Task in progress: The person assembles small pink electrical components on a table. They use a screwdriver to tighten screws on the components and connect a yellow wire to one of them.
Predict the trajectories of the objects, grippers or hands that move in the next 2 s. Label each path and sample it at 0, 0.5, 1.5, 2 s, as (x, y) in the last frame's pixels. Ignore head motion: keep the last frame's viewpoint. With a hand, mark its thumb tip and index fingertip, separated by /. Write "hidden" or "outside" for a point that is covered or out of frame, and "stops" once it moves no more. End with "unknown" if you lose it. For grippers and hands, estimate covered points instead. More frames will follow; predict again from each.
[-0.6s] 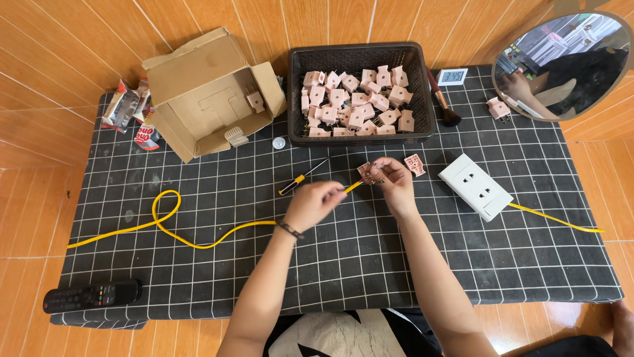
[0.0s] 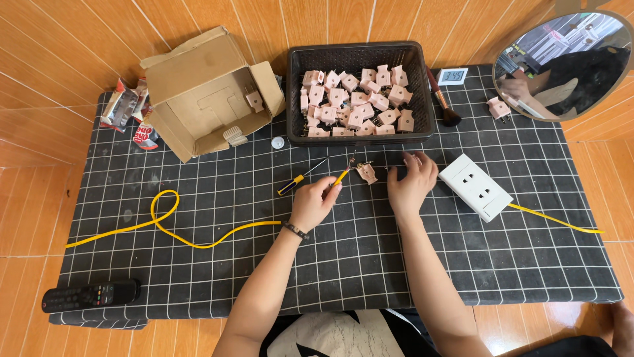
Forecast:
pink plug casing half: (412, 161) (403, 165) (367, 166) (365, 168)
left hand: (339, 188)/(339, 182) (339, 187)/(338, 182) (350, 196)/(357, 176) (352, 199)/(359, 179)
right hand: (393, 169)/(404, 156) (397, 168)/(408, 153) (365, 178)/(359, 156) (364, 171)/(358, 157)

